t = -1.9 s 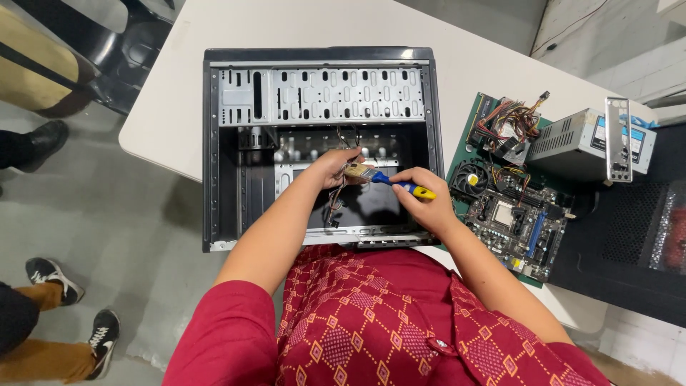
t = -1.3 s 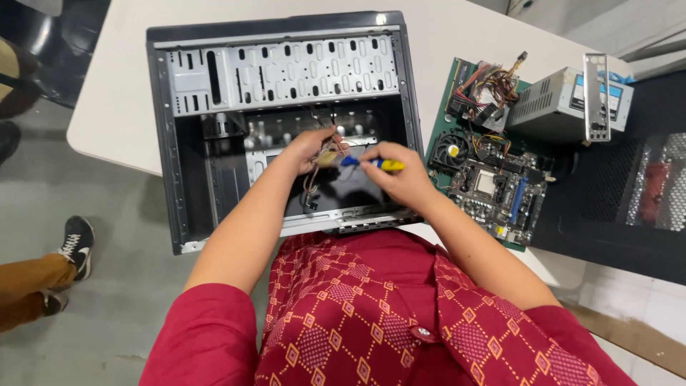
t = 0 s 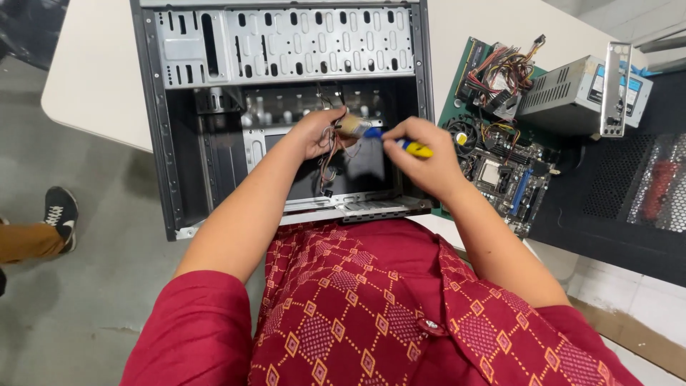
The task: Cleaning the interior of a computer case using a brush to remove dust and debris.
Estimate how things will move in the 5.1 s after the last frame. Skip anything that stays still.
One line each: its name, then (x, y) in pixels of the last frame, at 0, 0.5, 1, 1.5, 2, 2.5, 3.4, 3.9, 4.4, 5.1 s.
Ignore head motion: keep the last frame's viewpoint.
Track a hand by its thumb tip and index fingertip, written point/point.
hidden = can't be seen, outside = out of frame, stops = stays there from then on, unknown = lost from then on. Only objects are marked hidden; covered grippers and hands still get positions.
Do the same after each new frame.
blue and yellow paintbrush: (383, 136) (379, 136) (367, 162) (376, 153) (410, 113) (368, 112) (348, 116) (356, 112) (376, 115) (372, 131)
bundle of thin colored wires: (329, 151) (328, 149) (328, 143) (328, 139) (319, 145) (300, 144) (302, 146) (302, 151) (304, 147) (302, 144)
left hand: (342, 110)/(349, 122) (343, 105)/(354, 119) (342, 107)/(352, 121) (341, 108)/(352, 121) (329, 99)/(330, 120) (312, 135)/(309, 151) (317, 139)/(309, 151) (313, 167)/(301, 164) (321, 124)/(318, 138) (320, 122)/(318, 132)
right hand: (386, 143)/(387, 139) (381, 143)/(381, 139) (372, 167)/(374, 161) (376, 159)/(378, 154) (417, 110)/(417, 110) (360, 118)/(355, 110) (349, 124)/(344, 115) (359, 119)/(356, 106) (381, 109)/(380, 111) (370, 135)/(371, 134)

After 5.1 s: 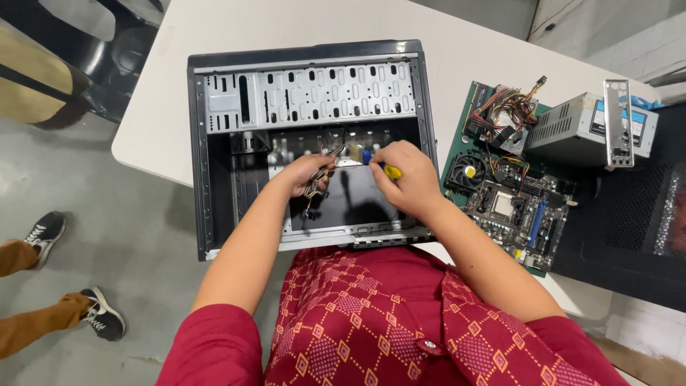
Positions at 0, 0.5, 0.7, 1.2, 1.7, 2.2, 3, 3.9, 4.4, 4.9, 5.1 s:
blue and yellow paintbrush: (374, 161) (362, 177) (369, 171) (357, 188) (357, 190) (377, 189) (355, 187) (372, 170) (379, 158) (381, 159) (404, 150)
bundle of thin colored wires: (318, 176) (319, 173) (323, 169) (322, 171) (321, 170) (317, 177) (324, 175) (319, 178) (321, 179) (326, 179) (332, 184)
left hand: (334, 157)/(333, 166) (337, 151)/(332, 165) (337, 151)/(331, 164) (338, 152)/(330, 163) (339, 153)/(331, 164) (332, 157)/(328, 163) (338, 150)/(332, 164) (341, 159)/(347, 163) (339, 173)/(348, 171) (338, 182)/(342, 180) (336, 169)/(315, 164)
right hand: (371, 165)/(373, 164) (371, 170)/(370, 172) (394, 160)/(386, 160) (374, 185)/(371, 180) (374, 193)/(372, 188) (378, 188)/(379, 183) (370, 187)/(368, 186) (391, 166)/(388, 161) (388, 159)/(387, 155) (385, 162)/(384, 159) (406, 146)/(404, 142)

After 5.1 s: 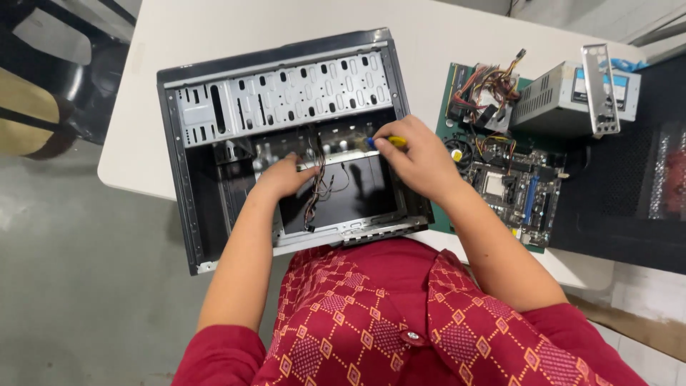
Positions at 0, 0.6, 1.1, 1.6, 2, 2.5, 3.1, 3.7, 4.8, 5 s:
blue and yellow paintbrush: (377, 142) (396, 63) (337, 90) (304, 106) (288, 99) (304, 94) (336, 81) (342, 71) (378, 84) (342, 84)
left hand: (319, 168)/(300, 165) (188, 138)/(161, 142) (193, 142)/(166, 148) (192, 139)/(162, 144) (191, 141)/(162, 142) (197, 127)/(165, 121) (197, 130)/(162, 120) (192, 131)/(158, 117) (202, 135)/(162, 118) (203, 134)/(163, 117)
right hand: (378, 138)/(377, 134) (377, 66)/(379, 66) (332, 94)/(330, 92) (286, 105)/(282, 101) (271, 96)/(273, 89) (284, 89)/(285, 82) (327, 76)/(328, 65) (316, 64)/(324, 56) (365, 78)/(358, 76) (323, 70)/(320, 62)

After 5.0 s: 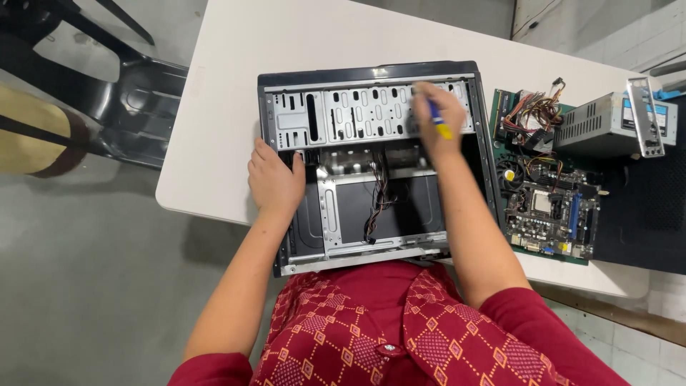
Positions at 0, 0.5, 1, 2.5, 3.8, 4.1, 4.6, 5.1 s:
blue and yellow paintbrush: (433, 109) (458, 104) (426, 120) (395, 134) (328, 105) (324, 101) (324, 99) (405, 103)
right hand: (414, 96)/(413, 89) (432, 96)/(435, 90) (400, 131)/(392, 120) (378, 140)/(366, 132) (296, 122)/(292, 111) (292, 115)/(286, 108) (295, 110)/(291, 109) (385, 127)/(388, 124)

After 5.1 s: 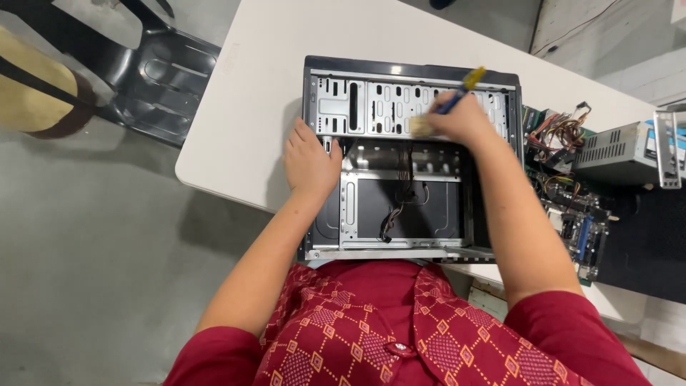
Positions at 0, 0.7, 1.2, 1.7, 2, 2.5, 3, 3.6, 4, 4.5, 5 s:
blue and yellow paintbrush: (449, 103) (458, 94) (543, 109) (549, 172) (559, 117) (564, 173) (530, 265) (352, 227) (359, 97) (339, 91) (496, 64)
open black computer case: (411, 159) (410, 161) (410, 164) (408, 163) (407, 163) (408, 161) (406, 167) (406, 167) (403, 176) (404, 168) (403, 164)
left hand: (333, 142)/(298, 120) (332, 140)/(297, 119) (330, 140)/(301, 118) (326, 140)/(299, 119) (324, 141)/(299, 117) (317, 144)/(303, 126) (318, 135)/(310, 121) (283, 195)/(292, 181) (286, 203)/(287, 187) stops
right hand: (426, 124)/(428, 123) (431, 95)/(430, 102) (518, 132)/(513, 132) (526, 198)/(517, 201) (532, 123)/(528, 125) (522, 175)/(525, 174) (489, 274)/(482, 268) (317, 234)/(315, 233) (337, 92)/(333, 90) (314, 99)/(308, 103) (466, 67)/(464, 66)

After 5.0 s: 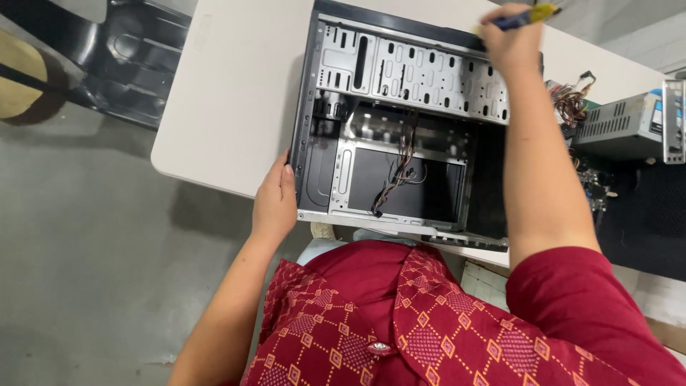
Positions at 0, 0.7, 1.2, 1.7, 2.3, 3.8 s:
blue and yellow paintbrush: (514, 20) (370, 47) (578, 95) (420, 91) (567, 186) (513, 220)
left hand: (287, 167)/(286, 151) (288, 168)/(288, 151) (317, 174)/(304, 139) (398, 209)/(386, 199) (400, 207)/(385, 197) (388, 206)/(380, 196)
right hand: (481, 24)/(480, 22) (352, 48)/(348, 48) (548, 105)/(551, 106) (391, 88)/(397, 96) (532, 203)/(527, 204) (490, 237)/(485, 232)

